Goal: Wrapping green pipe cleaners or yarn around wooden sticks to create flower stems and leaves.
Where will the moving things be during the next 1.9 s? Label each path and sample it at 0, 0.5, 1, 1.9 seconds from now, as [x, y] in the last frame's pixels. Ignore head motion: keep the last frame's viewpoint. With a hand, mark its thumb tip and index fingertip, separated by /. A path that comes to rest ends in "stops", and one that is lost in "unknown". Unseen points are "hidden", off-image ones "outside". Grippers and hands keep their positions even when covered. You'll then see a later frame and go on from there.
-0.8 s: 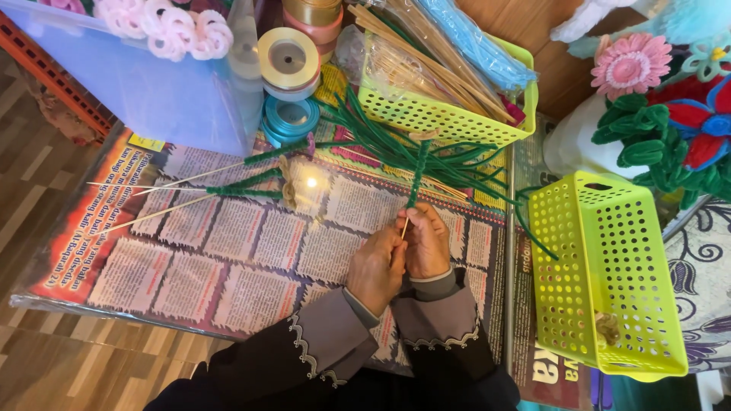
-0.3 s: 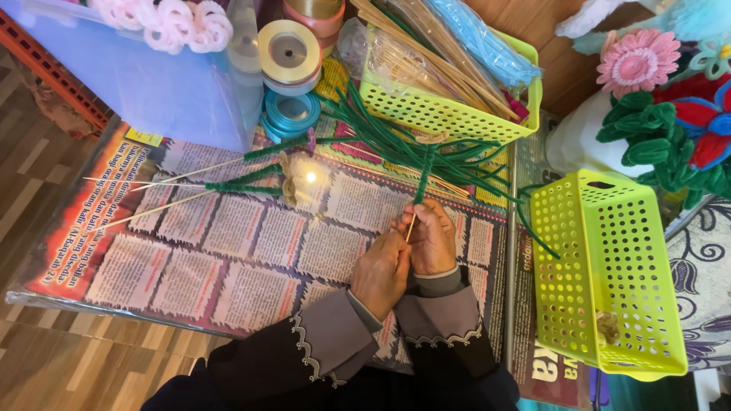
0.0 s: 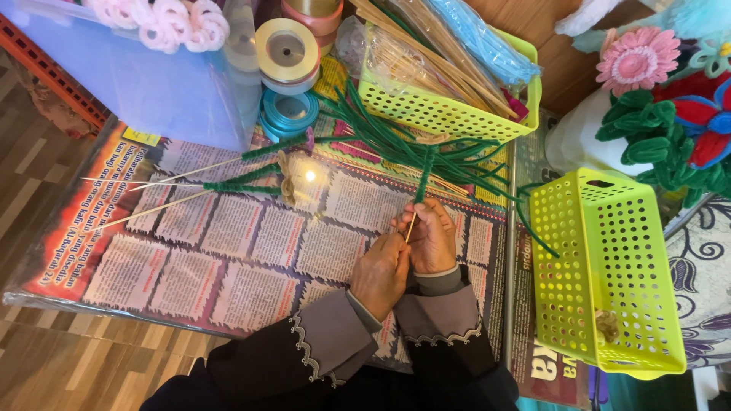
tan pipe-cleaner flower on a green-wrapped wooden stick: [418, 200] [420, 199] [430, 203] [442, 234]
left hand: [407, 248]/[402, 248] [408, 251]/[402, 253] [412, 250]/[406, 252] [425, 252]/[413, 235]
right hand: [420, 206]/[416, 208] [423, 207]/[420, 207] [451, 213]/[428, 194] [462, 209]/[447, 195]

